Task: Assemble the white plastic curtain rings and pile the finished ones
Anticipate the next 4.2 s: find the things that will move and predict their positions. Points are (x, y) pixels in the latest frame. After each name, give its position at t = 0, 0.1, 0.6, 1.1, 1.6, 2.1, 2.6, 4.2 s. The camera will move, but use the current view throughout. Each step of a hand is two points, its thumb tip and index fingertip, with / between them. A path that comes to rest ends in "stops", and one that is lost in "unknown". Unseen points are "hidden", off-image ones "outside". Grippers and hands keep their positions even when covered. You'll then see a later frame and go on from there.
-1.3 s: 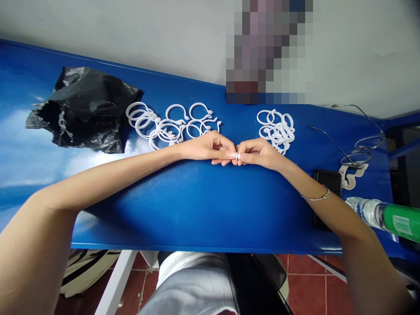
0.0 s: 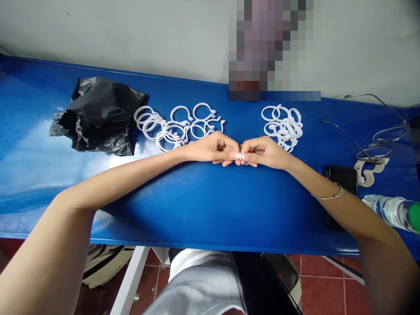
white plastic curtain ring: (241, 157) (242, 157) (241, 157) (241, 157) (242, 154) (241, 150) stops
left hand: (245, 161)/(237, 166) (245, 161)/(237, 166) (245, 160)/(236, 165) (245, 160)/(235, 165) (246, 155)/(235, 150) (246, 151)/(236, 150) (247, 151)/(241, 142) (244, 156)/(240, 151)
right hand: (242, 159)/(240, 163) (243, 159)/(240, 162) (243, 159)/(239, 162) (245, 159)/(241, 162) (244, 155)/(241, 151) (246, 150)/(241, 148) (244, 147)/(243, 145) (242, 153)/(241, 152)

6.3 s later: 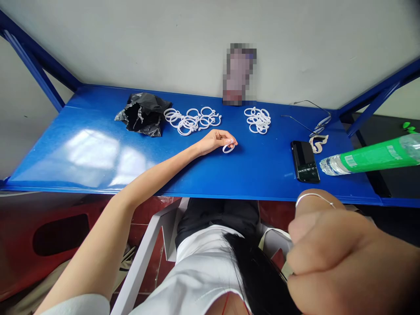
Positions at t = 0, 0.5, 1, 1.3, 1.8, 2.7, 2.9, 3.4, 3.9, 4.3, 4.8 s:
white plastic curtain ring: (228, 148) (227, 148) (228, 147) (228, 139) (229, 133) (231, 132) (230, 135) (232, 131) (231, 133) stops
left hand: (234, 142)/(234, 143) (233, 141)/(234, 143) (233, 139)/(235, 141) (229, 133)/(231, 132) (227, 127)/(231, 131) (228, 129)/(228, 132) (229, 130)/(228, 138) (228, 129)/(227, 137) (230, 129)/(225, 141) (229, 130)/(226, 141) (230, 133)/(228, 142)

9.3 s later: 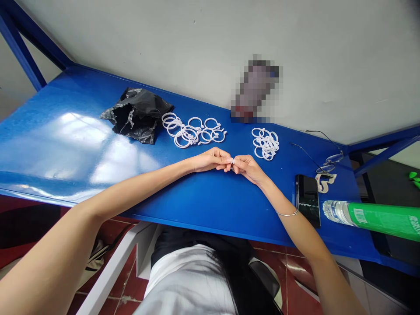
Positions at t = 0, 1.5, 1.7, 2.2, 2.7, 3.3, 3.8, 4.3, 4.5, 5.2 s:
white plastic curtain ring: (232, 162) (233, 161) (233, 161) (234, 156) (233, 152) (230, 156) stops
left hand: (234, 160)/(230, 170) (234, 159)/(234, 169) (234, 160)/(233, 169) (235, 155)/(234, 159) (233, 152)/(230, 148) (231, 152)/(231, 150) (232, 153)/(231, 150) (231, 154)/(231, 155) stops
right hand: (232, 160)/(237, 172) (234, 159)/(236, 171) (233, 159)/(235, 171) (237, 154)/(237, 156) (237, 151)/(236, 147) (234, 156)/(233, 149) (236, 156)/(233, 149) (235, 157)/(231, 153) stops

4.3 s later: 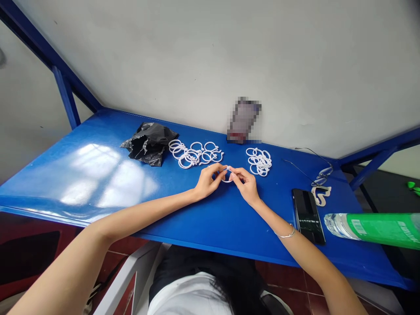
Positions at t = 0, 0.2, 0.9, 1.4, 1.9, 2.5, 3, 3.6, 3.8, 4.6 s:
left hand: (227, 172)/(227, 173) (227, 172)/(227, 173) (228, 173)/(228, 174) (228, 174)/(228, 172) (227, 173)/(228, 172) (228, 173)/(229, 171) (228, 171)/(228, 168) (229, 173)/(229, 173) (230, 173)/(228, 171) (234, 180)/(229, 169)

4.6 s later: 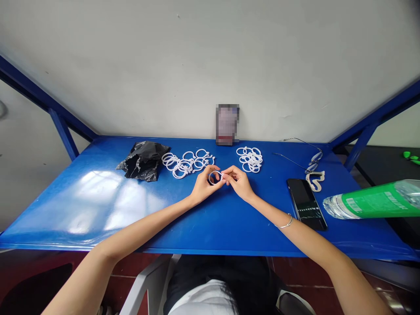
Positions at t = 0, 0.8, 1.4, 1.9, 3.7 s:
white plastic curtain ring: (216, 178) (217, 178) (219, 175) (219, 176) (260, 160)
right hand: (222, 175)/(223, 175) (224, 173)/(223, 173) (227, 170)/(226, 172) (226, 171)/(226, 172) (257, 154)/(256, 154)

